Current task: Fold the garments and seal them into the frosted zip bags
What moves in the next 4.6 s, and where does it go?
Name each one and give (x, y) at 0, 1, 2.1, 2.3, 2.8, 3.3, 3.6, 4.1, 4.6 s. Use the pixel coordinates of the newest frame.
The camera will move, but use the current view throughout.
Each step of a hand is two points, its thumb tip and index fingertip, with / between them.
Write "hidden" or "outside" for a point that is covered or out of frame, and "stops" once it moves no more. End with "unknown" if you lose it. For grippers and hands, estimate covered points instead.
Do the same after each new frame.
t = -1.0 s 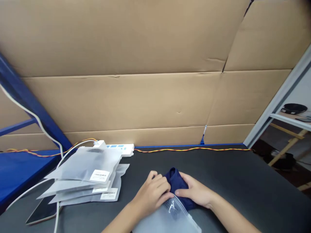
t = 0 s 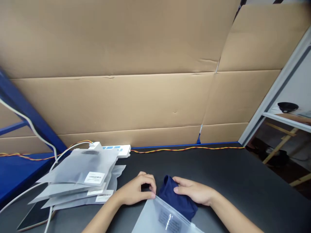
navy blue garment: (176, 198) (169, 186) (165, 183) (165, 186) (168, 197) (171, 215) (171, 215) (168, 215) (177, 211)
frosted zip bag: (163, 221) (162, 209) (158, 201) (160, 204) (169, 208) (174, 219) (172, 216) (168, 215) (180, 210)
left hand: (157, 199)/(155, 197) (154, 172)/(152, 176) (148, 165)/(145, 168) (150, 166)/(148, 170) (154, 177)/(154, 180) (160, 193)/(157, 199) (162, 190)/(158, 194) (164, 184)/(161, 189) (163, 185)/(159, 191)
right hand: (175, 192)/(168, 187) (176, 206)/(168, 180) (175, 190)/(173, 176) (178, 193)/(173, 185) (187, 185)/(178, 176) (191, 204)/(180, 198) (186, 210)/(173, 194) (188, 223)/(176, 213) (179, 184)/(187, 186)

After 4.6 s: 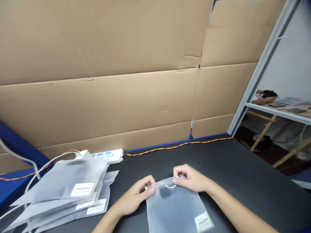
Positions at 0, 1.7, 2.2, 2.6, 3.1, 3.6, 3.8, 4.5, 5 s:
navy blue garment: (173, 210) (163, 199) (80, 170) hidden hidden hidden hidden hidden hidden
frosted zip bag: (176, 208) (165, 196) (87, 166) (62, 181) (63, 177) stops
left hand: (156, 187)/(154, 193) (142, 172)/(142, 184) (147, 175)/(151, 179) unknown
right hand: (173, 183)/(181, 183) (175, 180)/(169, 172) (105, 155)/(104, 148) (88, 170)/(86, 163) (170, 168)/(167, 164) (171, 163)/(167, 153) (171, 162)/(167, 152) (173, 163)/(169, 155) (173, 163)/(169, 156)

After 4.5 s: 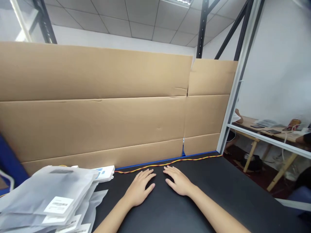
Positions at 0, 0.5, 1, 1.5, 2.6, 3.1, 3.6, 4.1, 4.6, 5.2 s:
navy blue garment: hidden hidden hidden hidden hidden hidden hidden (73, 184) (170, 191) outside
frosted zip bag: (52, 193) (52, 193) (52, 193) (52, 193) (52, 193) (52, 193) (52, 193) (78, 182) (170, 188) (179, 230)
left hand: (154, 185)/(157, 176) (154, 186)/(157, 177) (154, 186)/(157, 177) (154, 186)/(157, 177) (154, 186)/(157, 177) (154, 186)/(157, 177) (155, 185)/(156, 178) (152, 187)/(156, 178) (149, 171)/(155, 181) (172, 202)/(168, 210)

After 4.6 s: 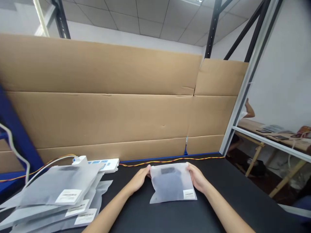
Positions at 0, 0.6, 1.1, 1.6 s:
navy blue garment: (171, 186) (179, 225) (157, 201) (162, 208)
frosted zip bag: (172, 183) (179, 221) (157, 200) (163, 207)
left hand: (152, 166)/(157, 175) (173, 196)/(168, 203) (151, 169)/(150, 177) (156, 171)/(155, 179)
right hand: (184, 168)/(184, 169) (167, 189)/(172, 196) (174, 187)/(182, 193) (171, 199)/(167, 192)

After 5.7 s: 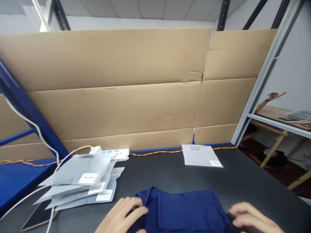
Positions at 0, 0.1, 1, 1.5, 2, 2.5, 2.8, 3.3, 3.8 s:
navy blue garment: (182, 212) (185, 211) (169, 200) stops
frosted zip bag: (201, 156) (201, 156) (201, 156) (201, 156) (201, 154) (207, 153) stops
left hand: (148, 230)/(153, 208) outside/(160, 203) (150, 167)/(149, 171) (150, 167)/(149, 170) (151, 168)/(150, 172) stops

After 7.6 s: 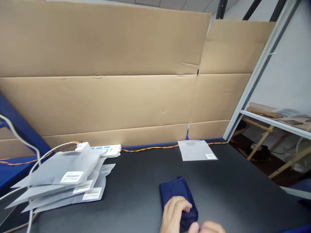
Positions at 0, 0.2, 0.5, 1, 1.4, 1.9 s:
navy blue garment: hidden hidden (180, 204) (235, 187) (207, 161) (183, 164)
frosted zip bag: (196, 150) (196, 150) (196, 150) (189, 158) (154, 205) (153, 204)

